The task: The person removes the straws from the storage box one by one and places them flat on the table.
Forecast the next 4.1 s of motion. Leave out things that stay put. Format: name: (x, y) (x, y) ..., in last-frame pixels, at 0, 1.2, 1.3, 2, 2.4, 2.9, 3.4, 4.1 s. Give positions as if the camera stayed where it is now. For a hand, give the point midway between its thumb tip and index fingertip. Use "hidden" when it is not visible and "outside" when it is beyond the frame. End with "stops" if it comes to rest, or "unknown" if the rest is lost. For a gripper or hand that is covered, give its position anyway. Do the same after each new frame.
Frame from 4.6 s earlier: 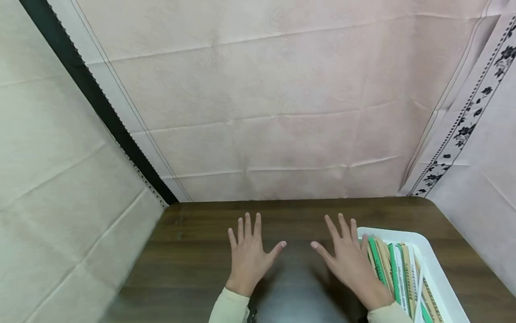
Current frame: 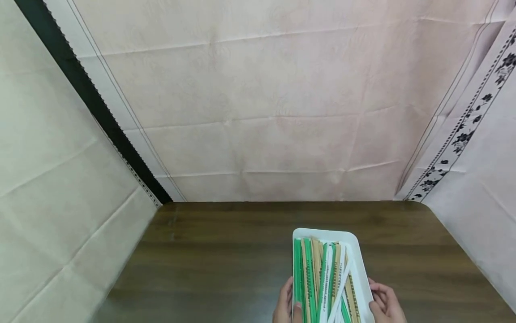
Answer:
white plastic tray of straws: (331, 284) (311, 288) (311, 287) (307, 285) stops
left hand: (296, 289) (269, 275) (268, 276) (264, 274) (266, 274) (266, 272) (280, 268) (298, 282)
right hand: (367, 293) (336, 253) (335, 253) (332, 252) stops

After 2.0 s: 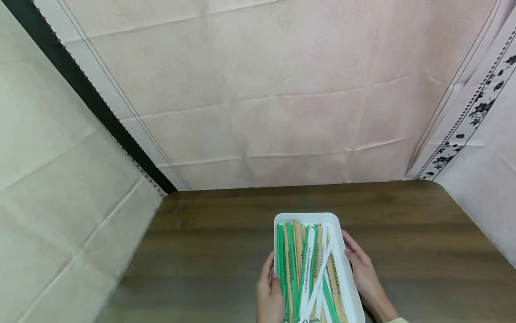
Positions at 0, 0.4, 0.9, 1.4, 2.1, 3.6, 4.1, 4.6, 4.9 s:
white wrapped straw: (306, 270) (306, 270) (306, 270) (306, 270) (306, 270) (305, 266) (295, 257) (273, 257) (255, 258)
left hand: (271, 261) (273, 261) (273, 258) (287, 255) (306, 267) (305, 269) (297, 256) (273, 253) (253, 255)

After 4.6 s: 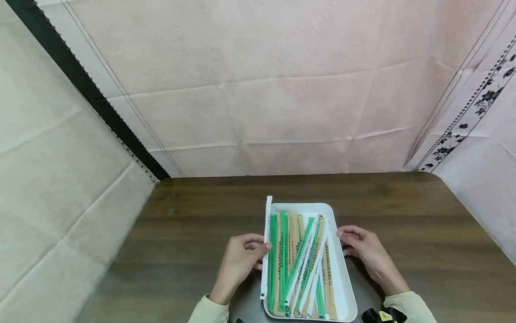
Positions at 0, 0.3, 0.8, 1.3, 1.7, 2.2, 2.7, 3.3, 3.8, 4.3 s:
white wrapped straw: (267, 247) (248, 248) (232, 254) stops
green wrapped straw: (299, 259) (299, 259) (299, 259) (299, 259) (299, 259) (305, 258) (299, 251) (247, 246) (241, 254) (241, 253)
left hand: (267, 243) (246, 245) (230, 253) (255, 244) (291, 262) (294, 268) (291, 260) (244, 249) (237, 256) (258, 238)

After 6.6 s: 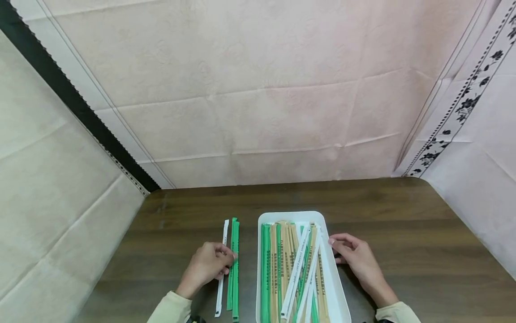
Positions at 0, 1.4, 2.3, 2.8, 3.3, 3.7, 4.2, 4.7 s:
white wrapped straw: (296, 271) (296, 271) (263, 255) (237, 264) stops
left hand: (233, 257) (299, 250) (264, 231) (238, 245) (253, 234) (287, 239) (303, 253) (302, 250)

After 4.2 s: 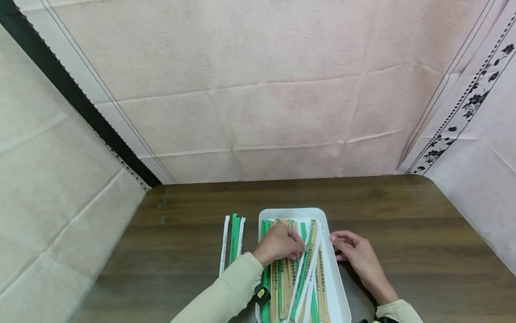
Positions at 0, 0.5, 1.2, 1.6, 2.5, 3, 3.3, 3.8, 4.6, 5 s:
white wrapped straw: (299, 273) (298, 272) (259, 249) (230, 254) (226, 259) stops
white wrapped straw: (309, 273) (309, 273) (309, 273) (309, 273) (309, 273) (309, 273) (309, 273) (309, 273) (308, 270) (294, 256)
left hand: (304, 250) (302, 248) (259, 223) (231, 231) (236, 226) (275, 230) (298, 244) (306, 259) (310, 265) (295, 247)

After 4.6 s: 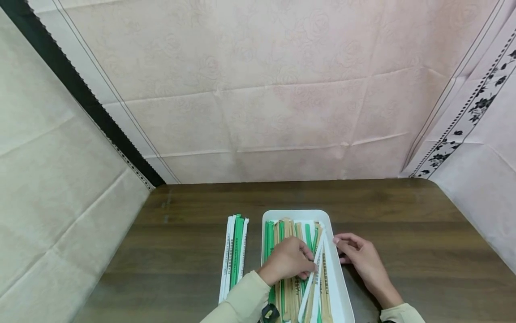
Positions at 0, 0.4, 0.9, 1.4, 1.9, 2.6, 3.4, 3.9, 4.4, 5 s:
white wrapped straw: (312, 272) (298, 257) (251, 245) (224, 252) (221, 255) stops
green wrapped straw: (307, 277) (307, 277) (307, 277) (307, 277) (307, 277) (307, 277) (310, 274) (309, 271) (290, 255) (251, 252)
left hand: (313, 267) (299, 248) (249, 236) (221, 243) (218, 248) (270, 234) (308, 263) (307, 259) (287, 238) (249, 237)

